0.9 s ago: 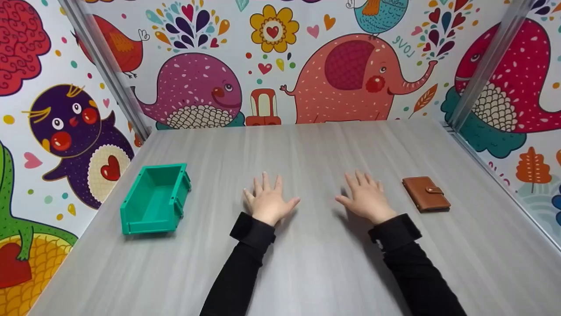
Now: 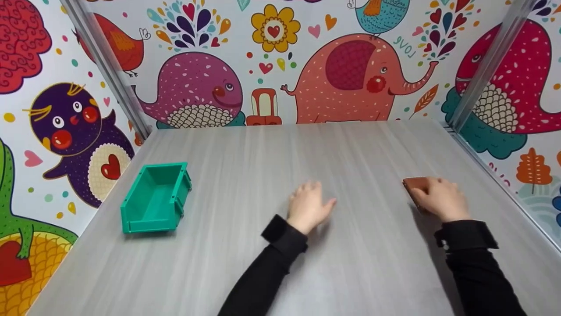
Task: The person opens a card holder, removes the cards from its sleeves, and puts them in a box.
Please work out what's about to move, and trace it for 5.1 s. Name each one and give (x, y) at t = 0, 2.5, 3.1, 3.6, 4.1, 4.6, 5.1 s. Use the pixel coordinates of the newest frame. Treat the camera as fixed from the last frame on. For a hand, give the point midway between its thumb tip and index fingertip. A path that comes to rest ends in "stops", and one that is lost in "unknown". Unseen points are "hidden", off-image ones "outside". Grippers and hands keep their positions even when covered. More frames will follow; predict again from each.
brown leather card holder: (422, 190) (417, 203) (413, 203) (396, 198) (365, 194) (340, 190) (321, 189)
right hand: (418, 189) (430, 213) (426, 213) (408, 207) (378, 201) (352, 197) (334, 196)

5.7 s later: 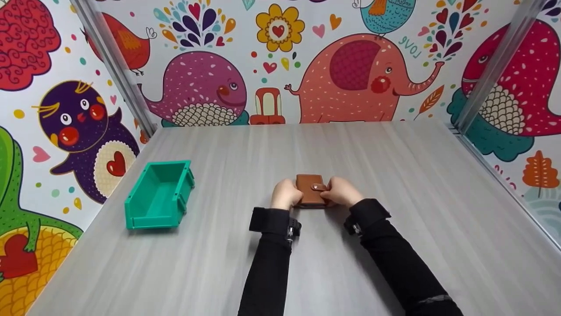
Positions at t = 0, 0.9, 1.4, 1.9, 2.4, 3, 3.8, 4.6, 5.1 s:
right hand: (325, 199) (323, 199) (317, 189) (311, 190) (315, 188) (314, 188) (314, 190) (316, 188) (330, 184)

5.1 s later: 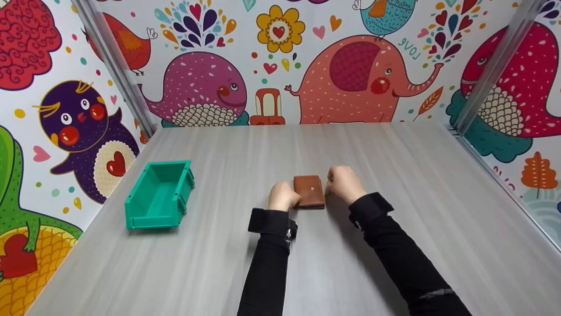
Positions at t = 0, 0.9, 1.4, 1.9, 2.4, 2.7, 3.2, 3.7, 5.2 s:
left hand: (294, 202) (294, 202) (295, 203) (294, 199) (313, 194) (319, 193) (318, 192) (318, 190) (295, 186)
right hand: (330, 184) (339, 192) stops

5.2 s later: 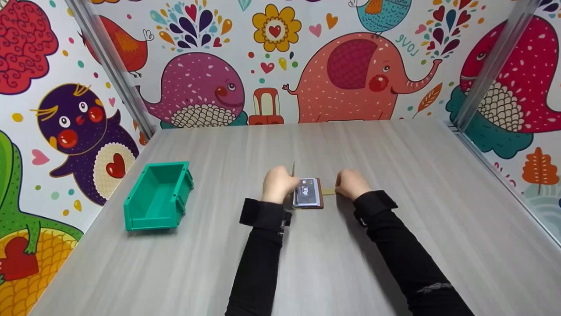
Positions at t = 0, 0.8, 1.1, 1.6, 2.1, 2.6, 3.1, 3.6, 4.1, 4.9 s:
brown leather card holder: (307, 193) (299, 192) (297, 192) stops
left hand: (293, 185) (269, 193) (266, 201) stops
right hand: (338, 192) (339, 191) (340, 191) (340, 190) (340, 191) (340, 190) (340, 190) (338, 190) (327, 185) (317, 191)

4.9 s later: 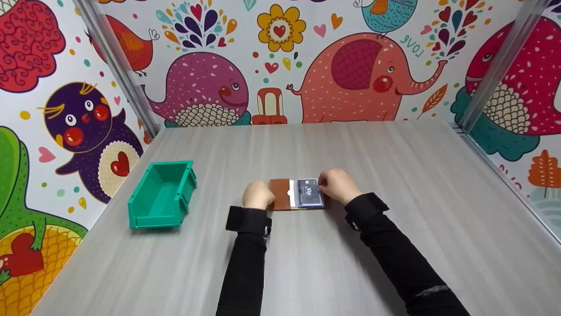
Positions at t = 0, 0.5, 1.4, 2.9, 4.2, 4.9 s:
left hand: (269, 202) (270, 203) (269, 202) (269, 203) (295, 193) (293, 194)

